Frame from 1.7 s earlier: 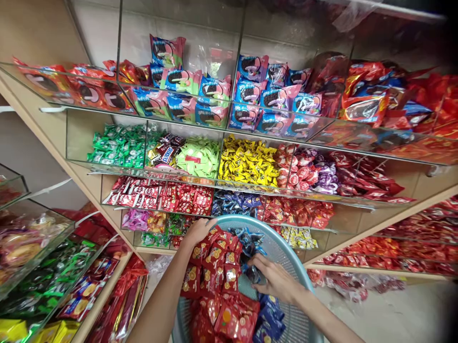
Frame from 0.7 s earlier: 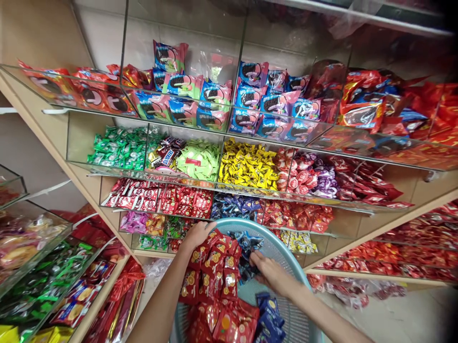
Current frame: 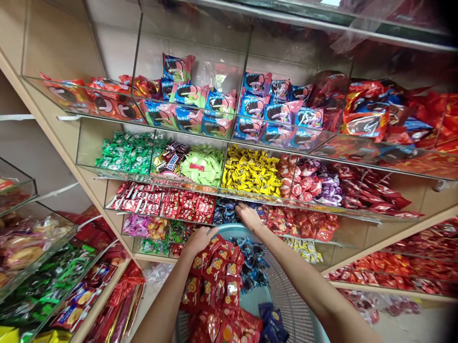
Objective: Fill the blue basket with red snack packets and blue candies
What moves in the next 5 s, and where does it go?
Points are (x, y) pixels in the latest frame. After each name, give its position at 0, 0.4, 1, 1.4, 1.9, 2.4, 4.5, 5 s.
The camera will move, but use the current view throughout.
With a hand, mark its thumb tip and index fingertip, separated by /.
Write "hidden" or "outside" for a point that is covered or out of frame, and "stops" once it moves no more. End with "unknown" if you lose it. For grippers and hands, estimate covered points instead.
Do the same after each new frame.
blue plastic basket: (250, 303) (251, 307) (248, 311) (249, 312) (250, 311) (249, 313) (248, 317) (250, 313)
handful of blue candies: (240, 209) (242, 211) (262, 268) (254, 273) hidden hidden hidden hidden
dark blue snack packet: hidden hidden hidden hidden hidden (234, 212) (255, 304) (253, 307)
right hand: (239, 212)/(237, 212) (239, 211)/(240, 214) (263, 271)/(263, 276) (258, 278)/(257, 279) (232, 218)/(237, 217) (232, 214)/(234, 214) (262, 302)/(261, 296) (260, 264)/(263, 263)

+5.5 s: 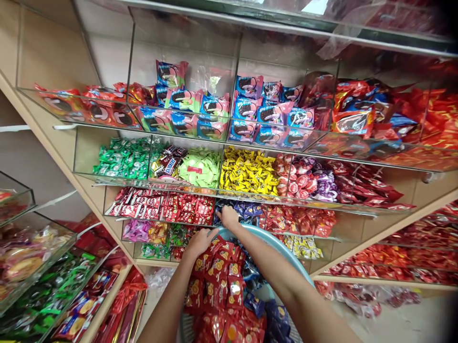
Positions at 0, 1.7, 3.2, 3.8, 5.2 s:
blue plastic basket: (250, 303) (252, 318) (252, 314) (252, 304) (251, 314)
dark blue snack packet: (221, 212) (274, 290) (274, 293) hidden (271, 290)
dark blue snack packet: hidden hidden hidden (219, 213) (255, 253)
right hand: (218, 213)/(222, 214) (286, 296)/(276, 288) (255, 277)/(260, 281) (216, 220)/(218, 216) (266, 258)/(267, 263)

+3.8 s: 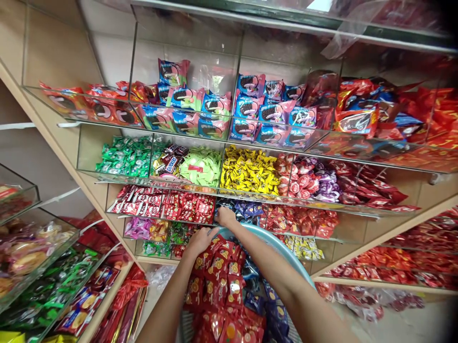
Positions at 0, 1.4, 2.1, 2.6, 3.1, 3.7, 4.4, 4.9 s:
blue plastic basket: (250, 303) (250, 312) stops
dark blue snack packet: (220, 212) (255, 252) (261, 302) stops
dark blue snack packet: hidden hidden hidden hidden (252, 215) (270, 251) (276, 275) (280, 294)
right hand: (216, 218)/(218, 215) (265, 257)/(266, 262) (274, 302)/(275, 304) (264, 241)/(265, 243) (256, 206)/(253, 210) (281, 251)/(281, 259) unknown

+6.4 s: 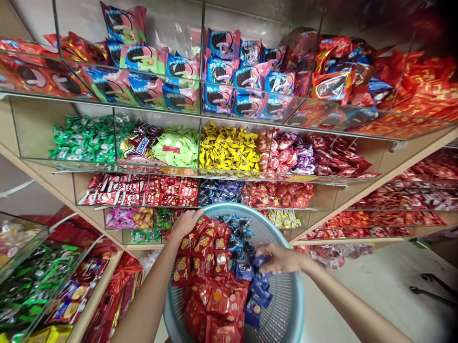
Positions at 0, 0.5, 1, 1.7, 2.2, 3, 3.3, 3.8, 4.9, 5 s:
dark blue snack packet: (260, 261) (265, 298) (266, 300) (264, 298) (265, 301) (266, 302) (266, 302) hidden hidden hidden
dark blue snack packet: hidden hidden hidden (224, 197) (220, 195) (252, 242) (268, 265) hidden hidden hidden
right hand: (262, 273)/(258, 263) (269, 308)/(269, 294) (266, 288)/(274, 277) (220, 199)/(226, 199) (223, 194)/(226, 198) unknown

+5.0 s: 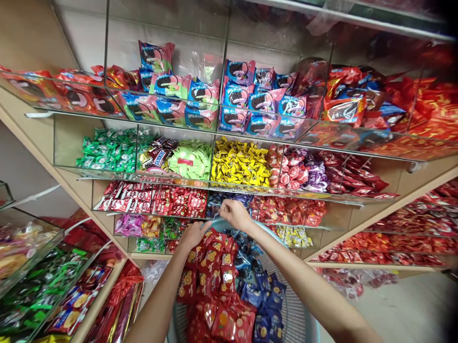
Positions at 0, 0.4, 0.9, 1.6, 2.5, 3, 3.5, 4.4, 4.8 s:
handful of blue candies: (222, 210) (252, 240) (252, 251) hidden hidden hidden hidden hidden hidden
blue wrapped candy: hidden hidden hidden hidden (222, 210) (251, 228) hidden hidden hidden
dark blue snack packet: hidden hidden hidden hidden hidden hidden hidden (252, 222) (260, 284)
right hand: (222, 211)/(223, 214) (254, 239)/(257, 245) (253, 252)/(254, 257) (228, 215)/(229, 215) (222, 211)/(226, 215) (254, 232)/(257, 238) (249, 222)/(250, 221) (252, 228)/(247, 213) (264, 290)/(262, 281)

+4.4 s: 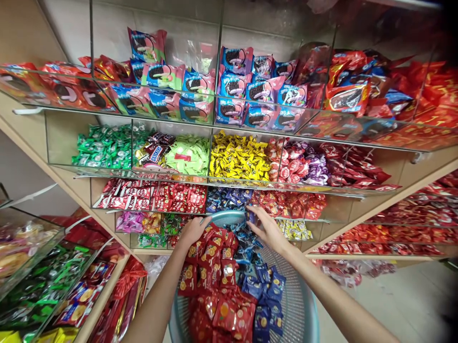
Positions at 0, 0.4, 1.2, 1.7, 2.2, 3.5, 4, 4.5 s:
dark blue snack packet: (251, 216) (260, 276) (256, 286) (253, 290) stops
dark blue snack packet: hidden hidden hidden hidden hidden (211, 202) (217, 200) (258, 244)
right hand: (251, 223)/(246, 208) (264, 283)/(262, 274) (254, 299)/(255, 291) (242, 215)/(241, 209) (231, 201)/(231, 193) (214, 216)/(210, 212) (215, 200)/(216, 202) (264, 251)/(261, 247)

